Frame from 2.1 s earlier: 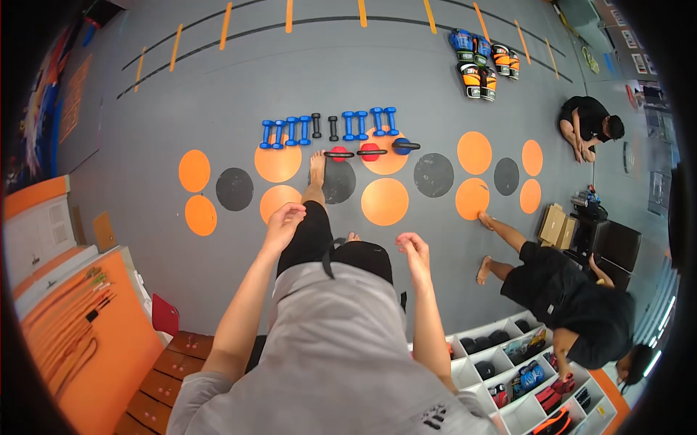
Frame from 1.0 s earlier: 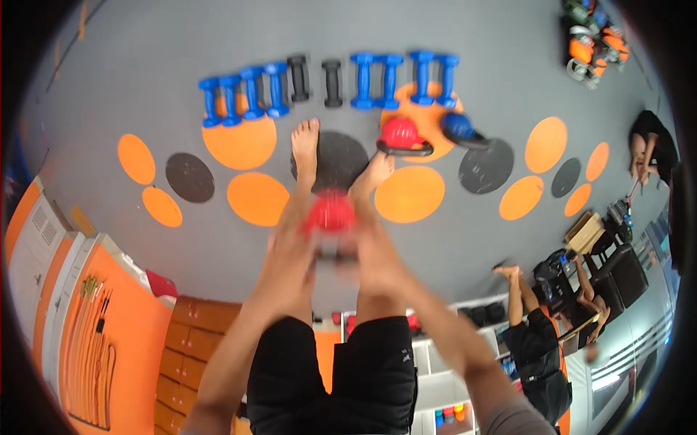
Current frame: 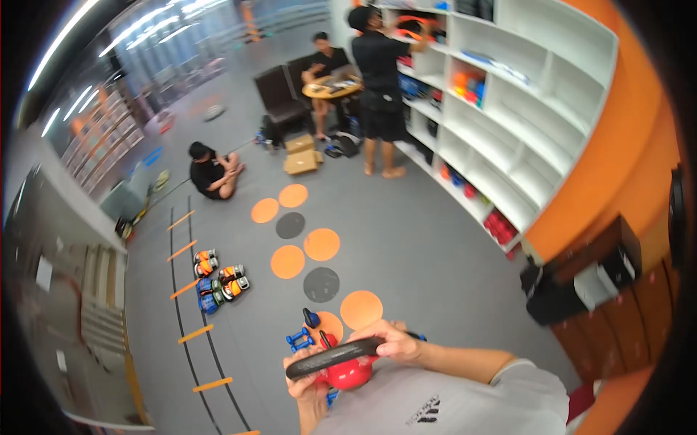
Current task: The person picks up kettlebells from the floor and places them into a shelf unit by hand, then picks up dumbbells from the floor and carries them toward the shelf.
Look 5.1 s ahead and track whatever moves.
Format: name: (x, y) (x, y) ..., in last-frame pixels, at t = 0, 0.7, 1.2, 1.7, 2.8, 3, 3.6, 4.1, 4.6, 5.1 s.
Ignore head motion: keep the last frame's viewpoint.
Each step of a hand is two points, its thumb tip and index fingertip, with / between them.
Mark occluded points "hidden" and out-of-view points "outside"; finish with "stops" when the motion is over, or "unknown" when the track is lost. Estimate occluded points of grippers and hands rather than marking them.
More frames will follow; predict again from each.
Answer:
small red kettlebell: (346, 368) (495, 251) (499, 190) (489, 185) (479, 201) stops
left hand: (312, 375)/(304, 368) (502, 229)/(496, 231) (503, 171)/(500, 169) (484, 175)/(483, 173) (471, 195)/(472, 195) (473, 194)/(475, 194) (474, 195)/(475, 195) (464, 196)/(464, 197) (464, 190)/(462, 192) (480, 151)/(476, 151)
right hand: (379, 350)/(354, 356) (532, 220)/(525, 234) (521, 172)/(520, 177) (495, 173)/(497, 176) (483, 196)/(482, 200) (487, 196)/(485, 200) (484, 192)/(487, 196) (485, 194)/(488, 197) (471, 202)/(475, 196) (490, 157)/(486, 158)

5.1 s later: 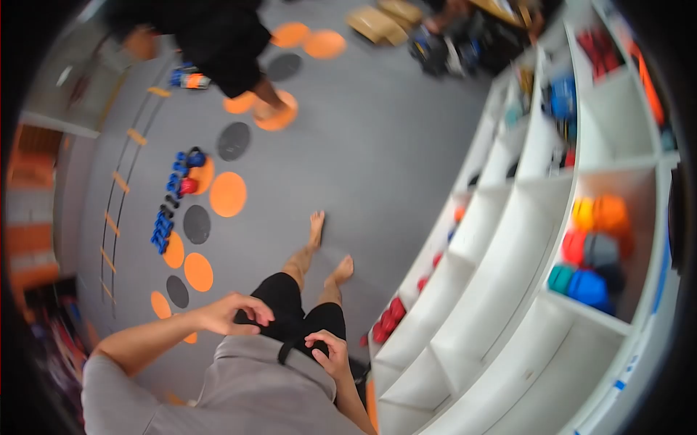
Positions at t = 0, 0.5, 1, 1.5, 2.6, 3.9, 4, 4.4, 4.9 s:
large red kettlebell: (188, 186) (188, 186) (188, 186) (188, 186) (188, 186) (60, 197) (60, 205) (68, 230) (102, 296)
left hand: (258, 332)/(271, 321) (139, 378)/(137, 365) (98, 364)/(95, 353) (76, 310)/(75, 301) (153, 193)/(154, 190) (37, 199)/(39, 199) (36, 205)/(38, 205) (41, 239)/(42, 235) (66, 308)/(68, 299)
right hand: (312, 349)/(310, 340) (164, 370)/(162, 362) (104, 356)/(106, 352) (79, 286)/(82, 285) (162, 179)/(166, 179) (35, 191)/(41, 197) (33, 205)/(40, 211) (42, 247)/(50, 254) (74, 319)/(77, 320)

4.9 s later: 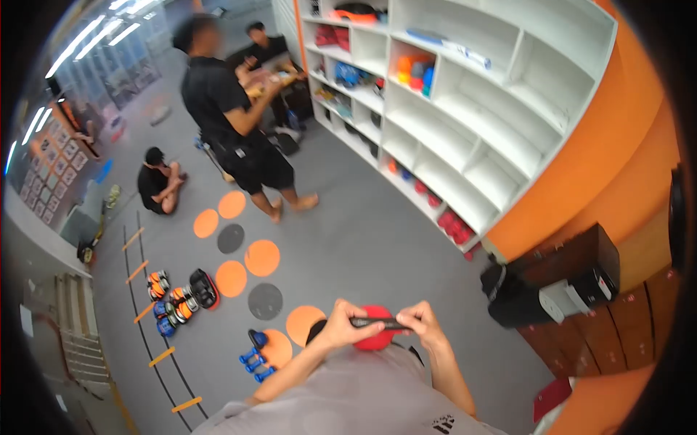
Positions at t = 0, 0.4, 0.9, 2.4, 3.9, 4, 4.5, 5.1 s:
large red kettlebell: (374, 327) (405, 251) (422, 176) (396, 198) stops
left hand: (380, 323)/(367, 328) (412, 225)/(394, 230) (426, 145)/(412, 147) (392, 189)/(389, 191) (366, 208)/(366, 209) stops
right hand: (398, 315)/(400, 329) (426, 231)/(428, 245) (438, 154)/(439, 164) (400, 193)/(401, 195) stops

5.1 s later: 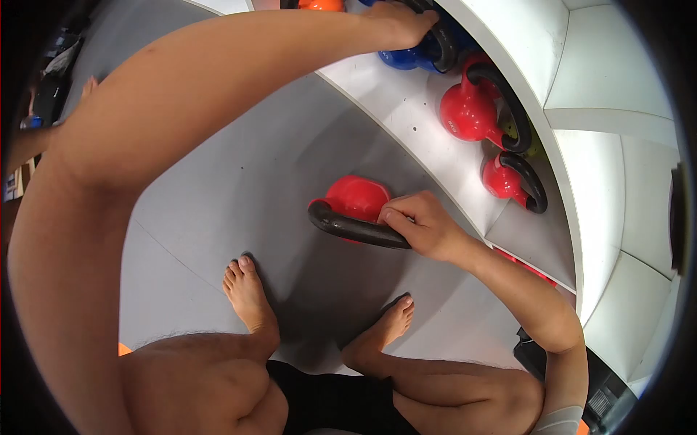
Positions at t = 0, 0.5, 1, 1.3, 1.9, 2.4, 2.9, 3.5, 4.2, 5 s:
small red kettlebell: (507, 178) (507, 178) (507, 178) (507, 178) (507, 178) (507, 178) (507, 178) (507, 180) (507, 182) (474, 118)
blue kettlebell: hidden hidden (381, 44) (374, 38) (374, 36) (387, 51) (380, 45) (374, 41) (388, 24) (388, 24)
large red kettlebell: (474, 111) (474, 111) (474, 111) (474, 111) (460, 112) (458, 103) (418, 56) (421, 60) (430, 74) (427, 75)
right hand: (388, 215)/(387, 225) (387, 213)/(397, 227) (390, 212)/(391, 226) (464, 135)/(467, 120) (466, 121)/(472, 129) (491, 78)/(494, 89) (458, 21)/(453, 29) (470, 58)/(457, 61) (512, 182)/(522, 176) (505, 60)/(494, 62)

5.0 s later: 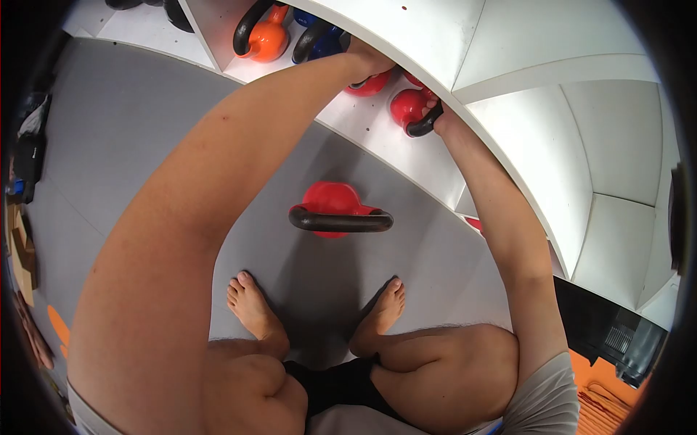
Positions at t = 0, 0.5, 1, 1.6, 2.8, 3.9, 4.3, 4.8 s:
small red kettlebell: (413, 110) (402, 98) (410, 105) (410, 105) (410, 105) hidden hidden hidden
large red kettlebell: (334, 209) (334, 209) (339, 212) (420, 192) (439, 117) (430, 135) (430, 135) hidden
left hand: (414, 48)/(407, 34) (417, 51)/(405, 37) (353, 216)/(333, 213) (449, 191)/(424, 198) (483, 138)/(476, 124) (288, 273)/(276, 263) unknown
right hand: (431, 53)/(421, 57) (431, 57)/(420, 61) (380, 240)/(379, 219) (457, 179)/(453, 173) (475, 140)/(478, 134) (362, 269)/(381, 272) unknown

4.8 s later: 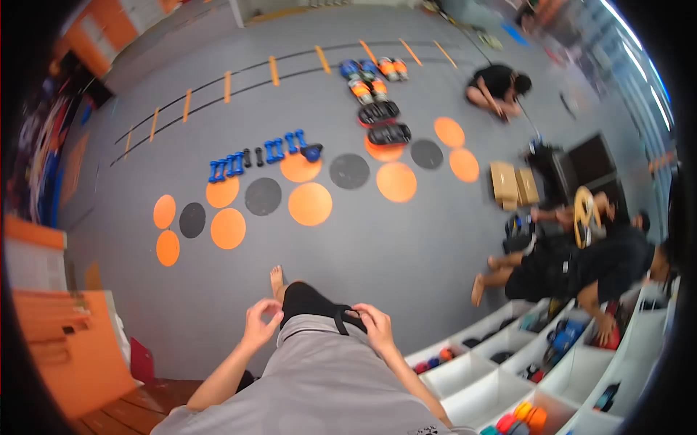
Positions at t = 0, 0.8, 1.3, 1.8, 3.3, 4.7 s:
blue kettlebell: (311, 152) (311, 152) (311, 152) (311, 152) (287, 61) (319, 307)
left hand: (281, 317)/(278, 311) (178, 156)/(180, 154) (211, 88)/(213, 90) (283, 96)/(282, 98) (279, 34)/(279, 36) (305, 317)/(309, 302)
right hand: (364, 316)/(357, 310) (244, 152)/(241, 154) (269, 80)/(266, 84) (307, 96)/(302, 97) (297, 45)/(292, 46) (285, 343)/(307, 321)

